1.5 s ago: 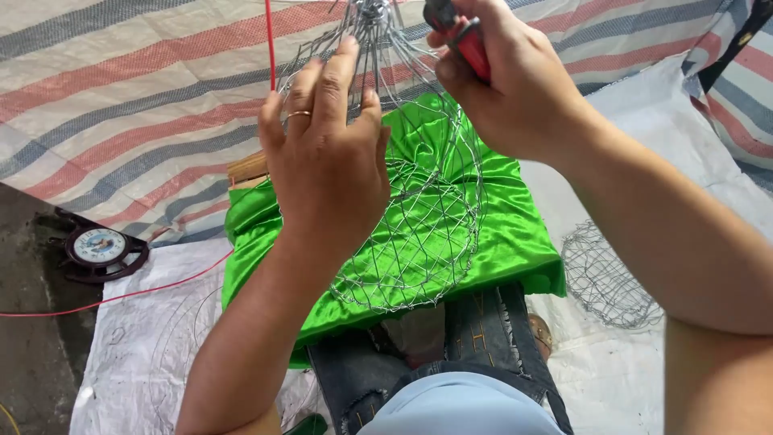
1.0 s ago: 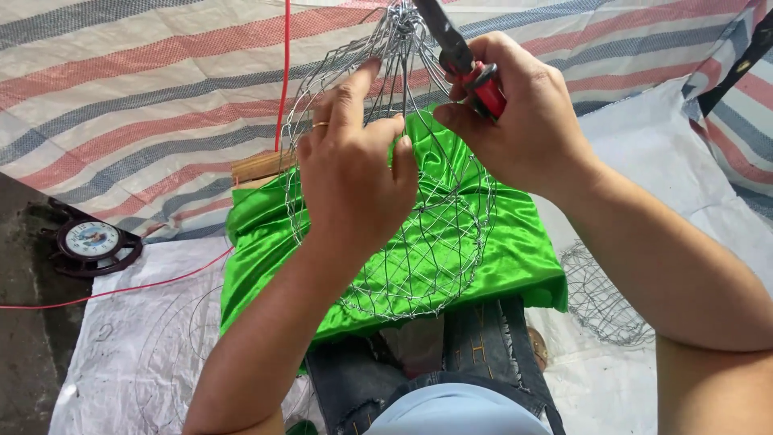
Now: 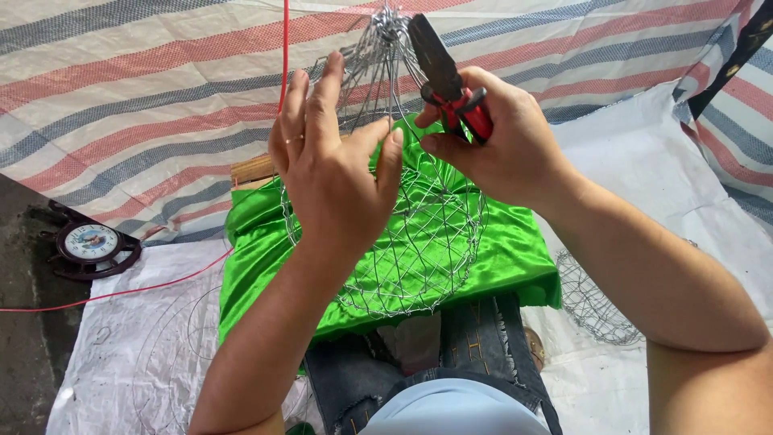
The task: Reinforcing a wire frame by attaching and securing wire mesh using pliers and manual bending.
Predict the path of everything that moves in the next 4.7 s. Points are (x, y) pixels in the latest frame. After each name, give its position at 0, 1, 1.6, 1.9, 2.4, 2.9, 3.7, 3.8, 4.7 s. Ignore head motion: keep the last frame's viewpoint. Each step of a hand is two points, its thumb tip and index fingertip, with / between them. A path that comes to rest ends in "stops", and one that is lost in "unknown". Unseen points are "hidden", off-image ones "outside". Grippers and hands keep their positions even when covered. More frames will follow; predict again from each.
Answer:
large conical wire cage: (386, 169) (381, 169) (366, 172) (364, 173) (363, 177) (357, 180) (369, 194) (369, 191) (374, 180)
red and black pliers: (451, 91) (489, 133) (443, 170) (447, 173) (479, 201) (539, 257) (496, 260) (495, 263) (496, 229)
left hand: (396, 131)/(386, 121) (409, 168)/(368, 95) (399, 168)/(369, 106) (397, 168)/(371, 107) (396, 183)/(378, 115) (370, 222)/(343, 157) (373, 284)/(289, 229) (364, 267)/(291, 221) (332, 273)/(279, 231)
right hand: (426, 147)/(433, 98) (451, 187)/(463, 119) (428, 205)/(414, 188) (434, 196)/(430, 176) (455, 235)/(444, 213) (520, 273)/(517, 247) (475, 272)/(481, 228) (475, 271)/(478, 229) (486, 232)/(495, 213)

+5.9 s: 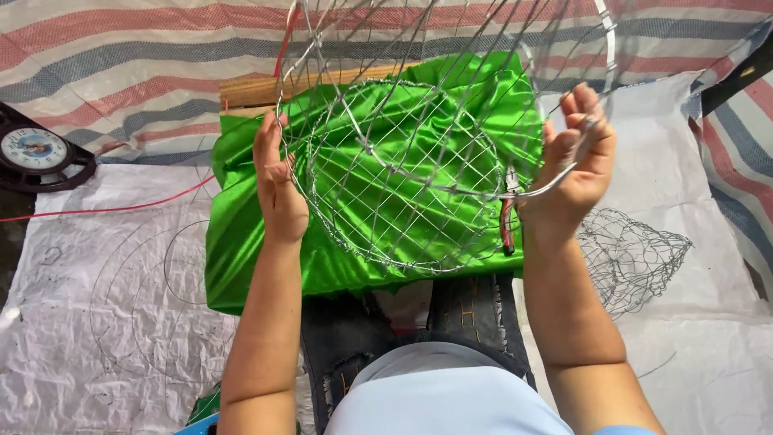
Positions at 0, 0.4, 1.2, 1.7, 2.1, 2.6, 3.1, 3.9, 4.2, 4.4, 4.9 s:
large conical wire cage: (429, 109) (443, 101) (515, 92) (474, 119) (414, 132) (390, 91) (393, 120) (431, 101) (414, 100) stops
left hand: (269, 161)/(275, 113) (286, 146)/(293, 135) (302, 122)/(294, 127) (292, 116)/(284, 80) (344, 166)/(325, 122) (316, 187)/(306, 155) (179, 246)/(223, 197) (293, 203)/(253, 176) (262, 164)/(268, 134) (258, 161)/(283, 129) (265, 142)/(294, 117)
right hand: (570, 126)/(569, 121) (589, 92)/(601, 86) (656, 97)/(643, 95) (643, 83)/(620, 75) (578, 68)/(550, 78) (519, 66)/(501, 92) (546, 55)/(522, 64) (566, 62)/(561, 62) (533, 75)/(539, 76) (519, 87)/(521, 85) (521, 94)/(513, 94)

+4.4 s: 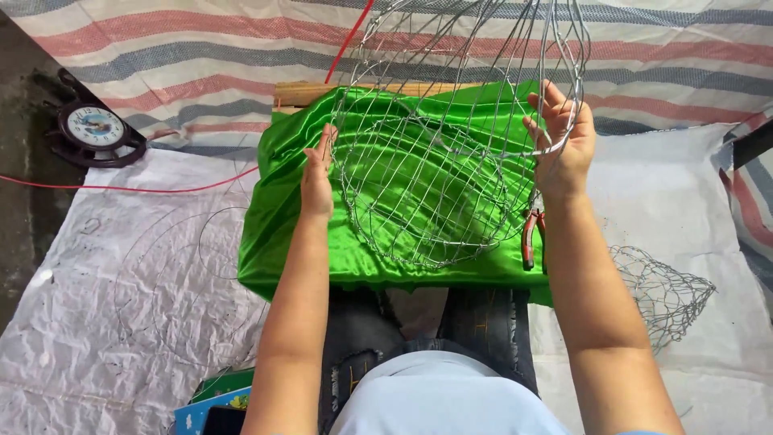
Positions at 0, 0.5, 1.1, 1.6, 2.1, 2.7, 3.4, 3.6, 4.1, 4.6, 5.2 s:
large conical wire cage: (457, 115) (457, 116) (451, 114) (447, 119) (454, 119) (478, 106) (493, 97) (496, 104) (518, 111) (527, 138) (471, 139)
left hand: (305, 151)/(330, 125) (315, 135)/(341, 116) (307, 122)/(342, 139) (307, 126)/(345, 139) (493, 35)/outside outside outside outside (534, 33)/outside (467, 64)/outside (474, 138)/(526, 0)
right hand: (560, 109)/(561, 108) (562, 115)/(553, 114) (553, 116)/(547, 113) (553, 121)/(544, 121) (544, 129)/(540, 126) (555, 154)/(577, 106) (586, 195)/(588, 173) (588, 212)/(586, 193) (578, 223)/(578, 206) (561, 228)/(561, 209) (497, 238)/(559, 177)

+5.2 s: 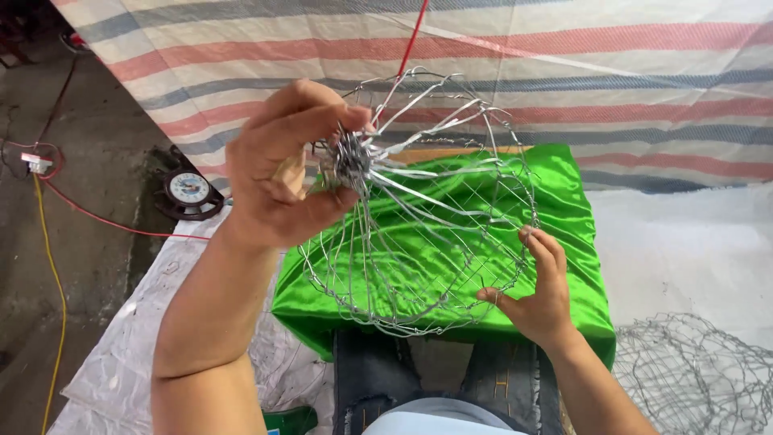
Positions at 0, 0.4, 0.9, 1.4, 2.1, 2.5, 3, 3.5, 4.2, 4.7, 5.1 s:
large conical wire cage: (411, 199) (410, 144) (424, 201) (423, 212) (407, 212) (410, 210) (404, 188) (395, 170) (406, 156) (412, 122) (402, 68)
left hand: (356, 195)/(362, 116) (422, 324)/(463, 271) (460, 334)/(468, 359) (437, 317)/(440, 317) (449, 306)/(453, 294) (447, 300)/(462, 295) (437, 300)/(444, 253) (393, 250)/(372, 180) (368, 209)/(326, 127) (305, 154)/(308, 141) (300, 197)/(299, 153)
right hand: (478, 291)/(524, 234) (461, 235)/(487, 169) (464, 234)/(476, 209) (467, 222)/(476, 203) (470, 335)/(475, 312) (469, 335)/(476, 303) (476, 288)/(476, 246) (469, 240)/(491, 202) (463, 225)/(515, 185) (460, 173)/(521, 123) unknown

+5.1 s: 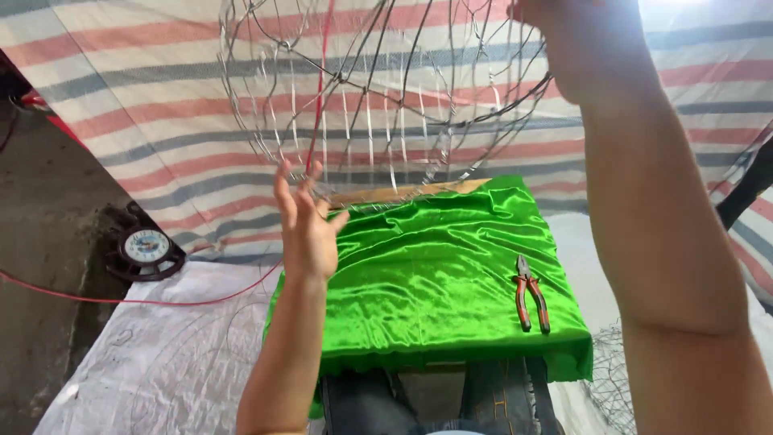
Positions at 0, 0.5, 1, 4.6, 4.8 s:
large conical wire cage: (386, 79) (422, 158) (435, 192) (426, 185) (426, 185)
left hand: (299, 203)/(286, 163) (380, 281)/(348, 244) (400, 274)/(379, 245) (220, 303)/(212, 294) (240, 312)/(191, 306)

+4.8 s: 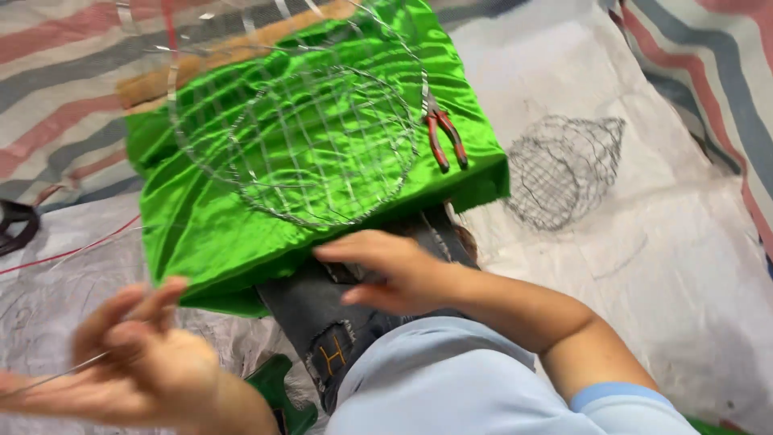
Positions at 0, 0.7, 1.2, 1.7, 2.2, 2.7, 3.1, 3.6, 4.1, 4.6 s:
long thin wire strand: (91, 360) (24, 294) (8, 281) outside outside outside (133, 285) (165, 351) (173, 289) (139, 319)
left hand: (95, 335)/(14, 352) outside (159, 390)/(132, 405) outside outside outside (126, 328)/(117, 324) (85, 129)/(63, 161) (167, 187)/(181, 187) (223, 236)/(206, 207)
right hand: (350, 297)/(329, 251) (127, 150)/(105, 160) unknown

